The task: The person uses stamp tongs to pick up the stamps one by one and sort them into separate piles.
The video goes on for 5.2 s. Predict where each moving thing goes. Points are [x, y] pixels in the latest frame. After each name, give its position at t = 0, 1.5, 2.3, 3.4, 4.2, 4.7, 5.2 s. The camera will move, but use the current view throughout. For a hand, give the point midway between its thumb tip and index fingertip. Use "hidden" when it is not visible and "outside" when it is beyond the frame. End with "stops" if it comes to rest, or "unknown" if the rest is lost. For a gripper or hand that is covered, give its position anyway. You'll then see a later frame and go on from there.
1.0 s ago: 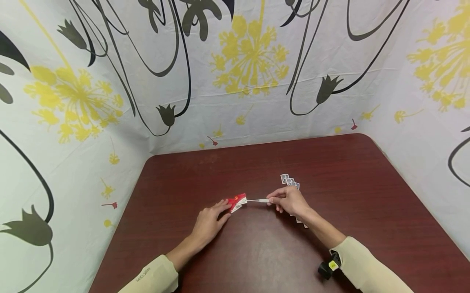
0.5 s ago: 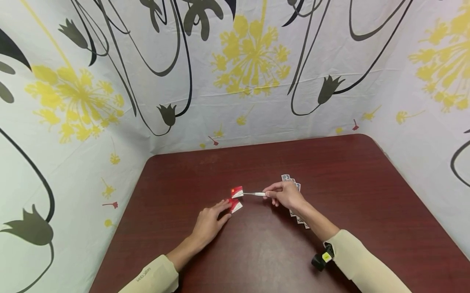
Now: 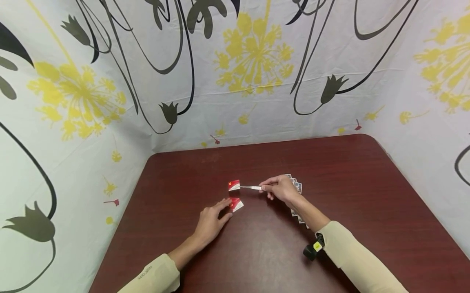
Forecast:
metal stamp tongs: [253, 187] [246, 183] [254, 189] [253, 200] stops
right hand: [265, 187] [257, 182] [266, 188] [266, 198] stops

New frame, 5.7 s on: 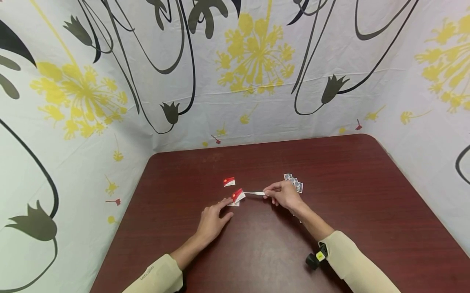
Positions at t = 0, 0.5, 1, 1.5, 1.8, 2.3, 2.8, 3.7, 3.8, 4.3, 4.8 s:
metal stamp tongs: [256, 193] [254, 188] [249, 186] [248, 187] [248, 187] [248, 188] [249, 188] [253, 191] [255, 193] [254, 201] [254, 203]
red and white stamp: [238, 195] [237, 188] [232, 183] stops
right hand: [269, 192] [266, 187] [260, 186] [258, 188] [258, 189] [258, 189] [258, 189] [264, 191] [266, 194] [266, 201] [265, 204]

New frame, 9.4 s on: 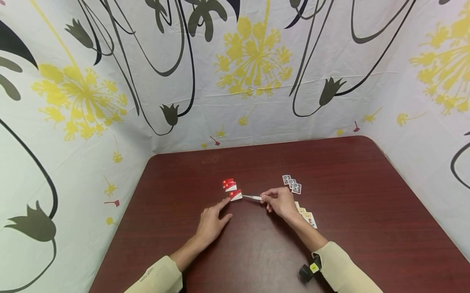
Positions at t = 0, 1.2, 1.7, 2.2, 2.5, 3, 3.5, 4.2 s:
metal stamp tongs: [254, 198] [251, 193] [252, 195] [252, 196] [251, 197] [255, 197] [265, 197] [262, 200]
right hand: [266, 197] [262, 193] [263, 195] [262, 196] [261, 196] [265, 197] [271, 201] [268, 210]

